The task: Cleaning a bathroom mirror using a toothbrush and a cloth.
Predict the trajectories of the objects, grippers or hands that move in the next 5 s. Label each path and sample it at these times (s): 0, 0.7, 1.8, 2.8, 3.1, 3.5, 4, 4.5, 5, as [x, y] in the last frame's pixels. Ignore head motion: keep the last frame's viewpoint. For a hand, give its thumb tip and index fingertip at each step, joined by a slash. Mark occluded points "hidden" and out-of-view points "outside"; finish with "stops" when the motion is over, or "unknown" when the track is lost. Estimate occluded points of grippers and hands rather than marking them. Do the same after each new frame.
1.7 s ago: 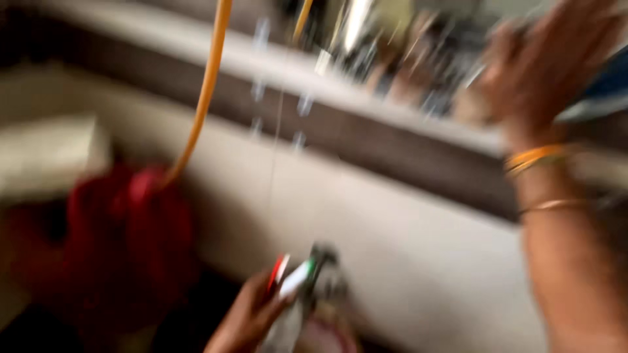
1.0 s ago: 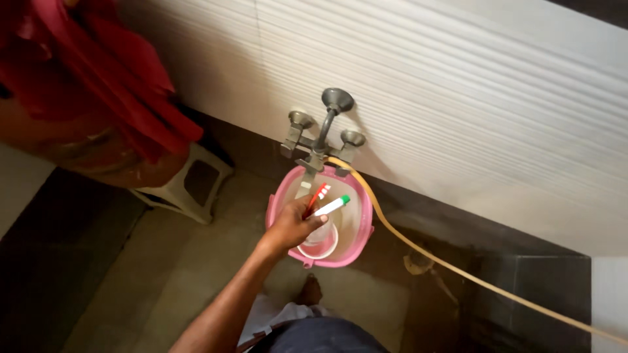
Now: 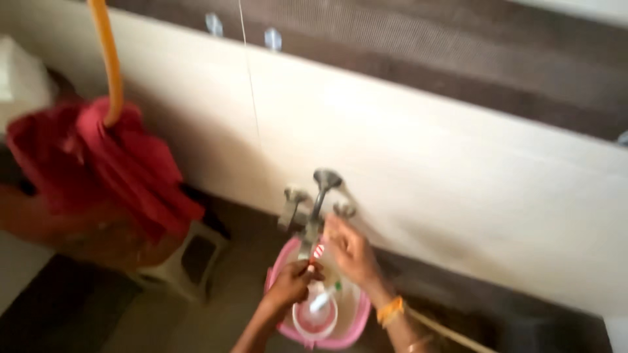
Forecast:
red toothbrush: [312, 266] [472, 100] outside outside outside [576, 207] outside outside outside
left hand: [314, 270]/[319, 273] [484, 72]/[506, 49] [427, 163]/outside [442, 227]/[498, 83] [465, 241]/[530, 89] [495, 244]/[611, 104] [498, 251]/[613, 118] [504, 221]/outside [507, 213]/outside
right hand: [328, 238]/[327, 219] [484, 201]/[502, 155] outside outside outside [573, 258]/[581, 247] outside/[615, 241] outside outside

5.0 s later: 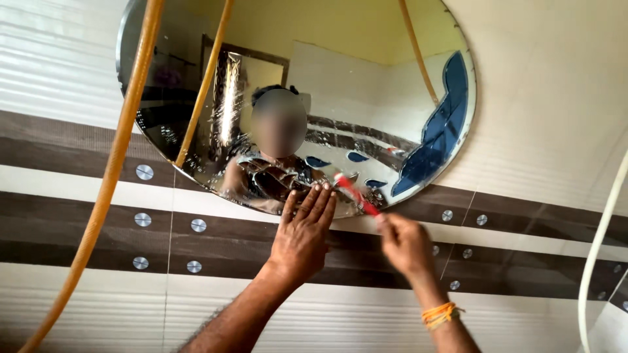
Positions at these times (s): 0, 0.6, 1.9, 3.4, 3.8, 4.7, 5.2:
red toothbrush: [370, 209] [361, 206] [368, 192] [356, 211] [329, 211] [320, 209] [315, 218]
left hand: [325, 247]/[330, 194] [317, 236]/[320, 186] [323, 235]/[327, 182] [294, 229]/[298, 174] [280, 227]/[262, 170] [271, 227]/[262, 176] [278, 226]/[271, 171]
right hand: [380, 217]/[382, 228] [369, 216]/[367, 228] [368, 201]/[360, 218] [355, 221]/[354, 237] [337, 217]/[339, 238] [325, 221]/[324, 222] [318, 227]/[317, 232]

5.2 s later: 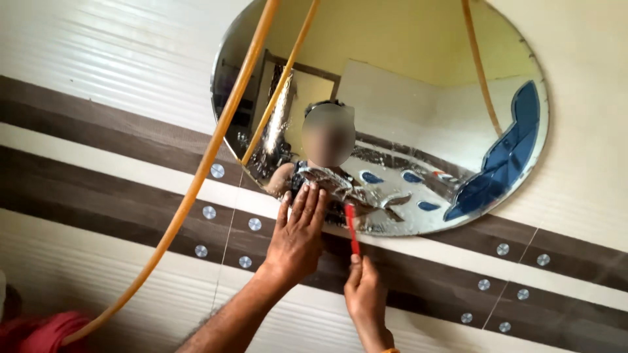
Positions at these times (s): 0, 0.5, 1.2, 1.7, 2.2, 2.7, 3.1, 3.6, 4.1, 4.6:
red toothbrush: [354, 245] [348, 197] [286, 166] [224, 173] [221, 164] [269, 161] [275, 157] [324, 169] [324, 173] [328, 174]
left hand: [318, 246]/[319, 191] [313, 181]/[288, 139] [291, 168]/[286, 163] [225, 154]/[224, 145] [222, 158]/[224, 150] [269, 160]/[271, 146] [275, 161]/[275, 167] [317, 178]/[322, 165] [316, 183]/[319, 175] [320, 183]/[326, 173]
right hand: [357, 255]/[355, 260] [375, 203]/[373, 206] [296, 197]/[295, 190] [227, 182]/[224, 146] [339, 131]/[369, 111] [429, 155]/[471, 136] [358, 189]/[372, 155] [331, 145]/[345, 107] [347, 126]/[364, 87] [386, 111]/[417, 77]

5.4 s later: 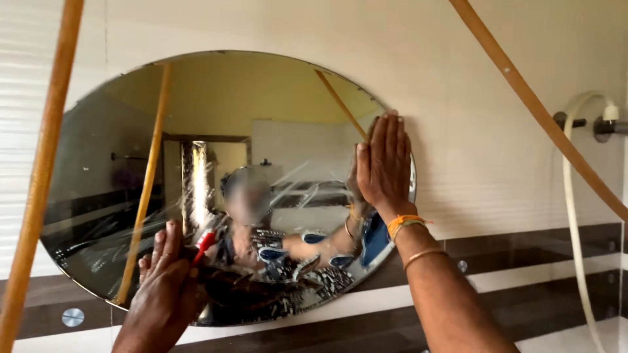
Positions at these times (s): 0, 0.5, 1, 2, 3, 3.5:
red toothbrush: [196, 260] [202, 255] [191, 256] [241, 245] [221, 244] [184, 242]
left hand: [196, 278]/[198, 253] [200, 268]/[198, 258] [192, 269]/[193, 253] [241, 252]/[242, 247] [215, 254]/[221, 247] [180, 252]/[184, 251]
right hand: [362, 152]/[383, 121] [360, 185]/[384, 156] [355, 158]/[384, 136] [248, 292]/[266, 248] [228, 318]/[223, 279] outside/[271, 319]

